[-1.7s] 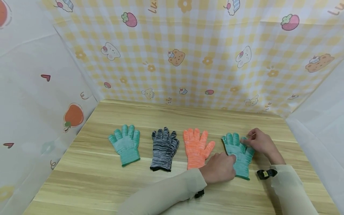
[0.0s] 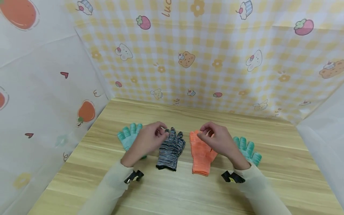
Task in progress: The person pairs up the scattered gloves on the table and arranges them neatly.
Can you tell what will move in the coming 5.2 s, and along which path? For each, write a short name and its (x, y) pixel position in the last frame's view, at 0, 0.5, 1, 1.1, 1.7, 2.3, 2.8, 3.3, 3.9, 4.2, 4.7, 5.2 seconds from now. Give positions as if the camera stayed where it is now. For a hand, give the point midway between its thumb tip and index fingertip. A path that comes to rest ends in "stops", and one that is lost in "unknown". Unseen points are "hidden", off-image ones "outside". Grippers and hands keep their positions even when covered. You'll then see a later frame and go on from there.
teal knit glove: (130, 138) (130, 138) (130, 138) (130, 138) (130, 138) (133, 142) (132, 142) (132, 139) (136, 137) (139, 136) (148, 135) (160, 133)
left hand: (166, 132) (135, 123) (122, 126) (122, 126) (125, 129) (127, 131) (126, 131) (123, 127) (126, 124) (130, 122) (139, 121) (149, 120)
right hand: (197, 134) (169, 142) (150, 148) (148, 148) (142, 153) (142, 152) (143, 151) (141, 146) (148, 141) (152, 141) (162, 141) (173, 140)

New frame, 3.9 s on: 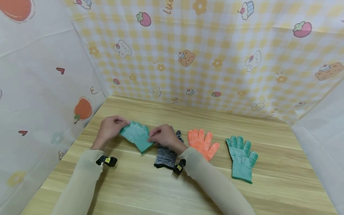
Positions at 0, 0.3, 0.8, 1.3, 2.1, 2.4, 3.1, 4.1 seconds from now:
teal knit glove: (137, 136) (140, 135) (149, 135) (162, 132) (183, 133) (192, 136) (212, 145) (244, 147)
left hand: (124, 122) (128, 121) (138, 120) (148, 118) (168, 120) (178, 122) (200, 129) (233, 129)
right hand: (146, 140) (150, 139) (160, 140) (172, 139) (192, 142) (202, 144) (221, 154) (250, 157)

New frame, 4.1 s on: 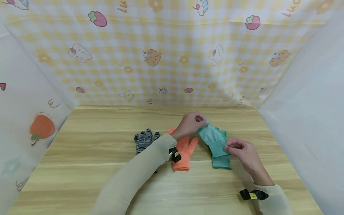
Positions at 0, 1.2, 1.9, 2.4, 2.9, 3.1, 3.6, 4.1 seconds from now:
teal knit glove: (214, 139) (220, 146) stops
left hand: (206, 123) (216, 130) (212, 170) stops
right hand: (224, 147) (224, 155) (225, 153) (231, 143) (229, 143) (227, 137) (224, 134) (223, 136)

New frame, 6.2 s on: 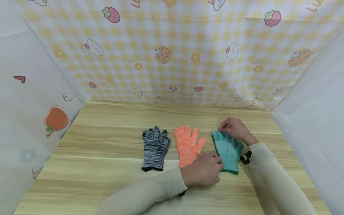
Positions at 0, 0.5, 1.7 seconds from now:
right hand: (219, 129) (213, 132) (210, 131)

